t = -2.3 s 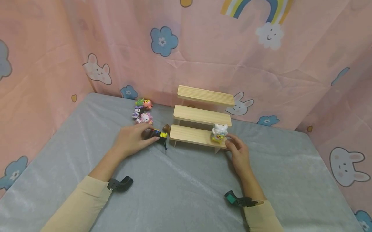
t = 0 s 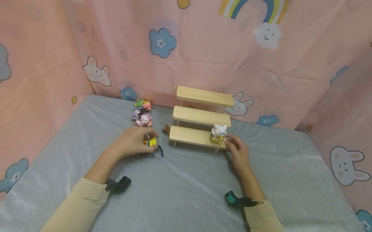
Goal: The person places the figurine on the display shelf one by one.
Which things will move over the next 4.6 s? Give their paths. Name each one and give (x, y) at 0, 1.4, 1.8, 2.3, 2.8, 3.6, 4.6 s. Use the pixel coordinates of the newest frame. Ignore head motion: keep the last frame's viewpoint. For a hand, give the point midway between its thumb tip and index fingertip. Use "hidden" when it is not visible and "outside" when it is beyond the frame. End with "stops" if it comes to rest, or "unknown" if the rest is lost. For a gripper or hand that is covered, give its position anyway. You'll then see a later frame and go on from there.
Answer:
black and yellow figurine: (151, 142) (150, 137) (149, 138) (151, 129) (162, 125) (203, 128) (203, 132)
left hand: (163, 143) (161, 134) (155, 137) (160, 131) (172, 124) (212, 128) (212, 132)

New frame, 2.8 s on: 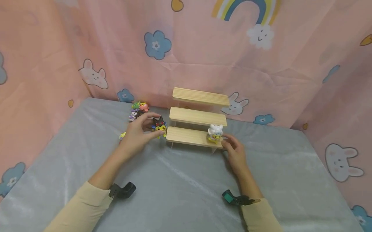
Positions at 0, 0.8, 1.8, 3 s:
black and yellow figurine: (159, 126) (199, 129) (199, 133) (198, 133)
left hand: (169, 125) (209, 128) (209, 132) (187, 128)

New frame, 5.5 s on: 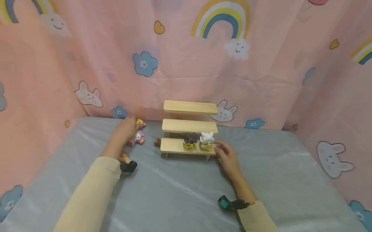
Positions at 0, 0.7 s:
pink bear figurine with green base: (140, 123) (138, 112)
left hand: (145, 123) (148, 112)

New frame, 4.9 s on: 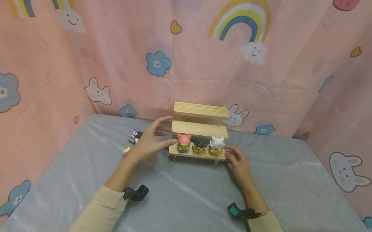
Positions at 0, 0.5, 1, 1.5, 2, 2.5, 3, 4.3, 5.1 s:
pink hooded bunny figurine: (145, 140) (145, 140) (145, 140) (145, 141) (147, 141) (146, 144) (146, 145) (172, 117) (213, 118)
left hand: (181, 130) (166, 131) (154, 135) (154, 140) (155, 139) (155, 141) (155, 143) (180, 116) (221, 119)

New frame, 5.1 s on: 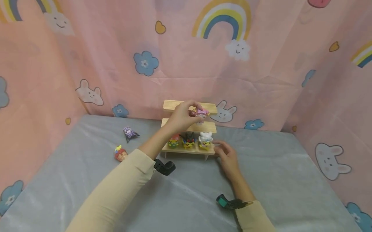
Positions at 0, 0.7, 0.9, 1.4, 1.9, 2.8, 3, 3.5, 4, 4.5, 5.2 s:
pink hooded bunny figurine: (201, 115) (204, 122) stops
left hand: (208, 115) (211, 124) (211, 125) (207, 118) (173, 113) (140, 127) (138, 130) (139, 132) (138, 127) (132, 125) (137, 124)

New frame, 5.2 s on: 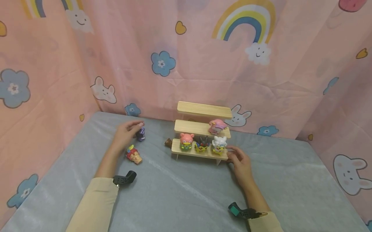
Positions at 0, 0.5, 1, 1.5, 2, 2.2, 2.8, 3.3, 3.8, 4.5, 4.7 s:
purple and black Kuromi figurine: (141, 133) (140, 130) (138, 131) (141, 127) (146, 121) (154, 118) (183, 116) (199, 117) (200, 123) stops
left hand: (149, 124) (150, 127) (144, 127) (147, 122) (153, 116) (160, 115) (191, 114) (206, 115) (208, 120) (208, 122) (203, 118)

